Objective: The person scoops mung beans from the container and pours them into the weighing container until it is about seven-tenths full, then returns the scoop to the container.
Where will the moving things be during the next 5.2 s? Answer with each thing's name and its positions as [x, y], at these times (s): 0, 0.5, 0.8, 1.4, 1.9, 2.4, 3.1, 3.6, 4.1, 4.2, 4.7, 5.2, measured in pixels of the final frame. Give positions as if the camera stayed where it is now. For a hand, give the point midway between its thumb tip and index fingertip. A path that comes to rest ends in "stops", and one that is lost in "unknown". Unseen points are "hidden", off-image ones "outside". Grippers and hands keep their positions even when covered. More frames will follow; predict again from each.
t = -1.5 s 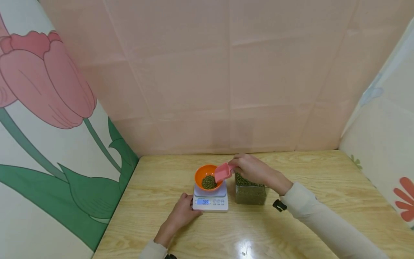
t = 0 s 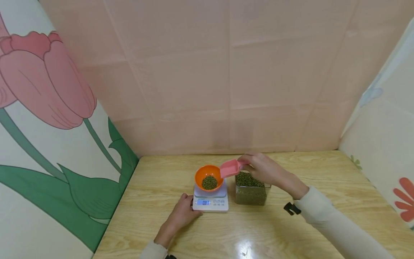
pink plastic scoop: [230, 168] [236, 166] [240, 165] [248, 165] [254, 167] [257, 170] [257, 171] [257, 174] [256, 174] [256, 174] [255, 174] [252, 175]
right hand: [247, 166] [253, 164] [258, 163] [265, 162] [270, 166] [274, 168] [273, 170] [271, 172] [270, 172] [270, 172] [268, 172] [266, 173]

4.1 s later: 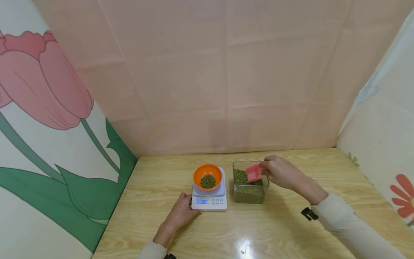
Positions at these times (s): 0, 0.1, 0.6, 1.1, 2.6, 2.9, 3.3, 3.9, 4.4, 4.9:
right hand: [269, 171] [268, 171] [267, 171] [265, 171] [260, 173] stops

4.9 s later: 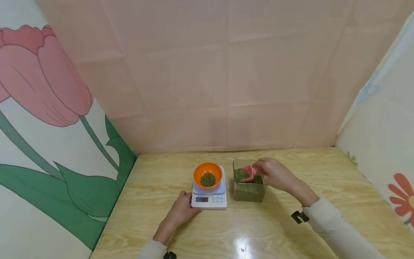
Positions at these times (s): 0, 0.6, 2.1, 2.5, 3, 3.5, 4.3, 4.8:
pink plastic scoop: [248, 173] [248, 173] [249, 170] [249, 169] [250, 167] [250, 167] [248, 162] [241, 162]
right hand: [261, 171] [262, 170] [266, 168] [267, 167] [269, 165] [269, 165] [266, 161] [259, 161]

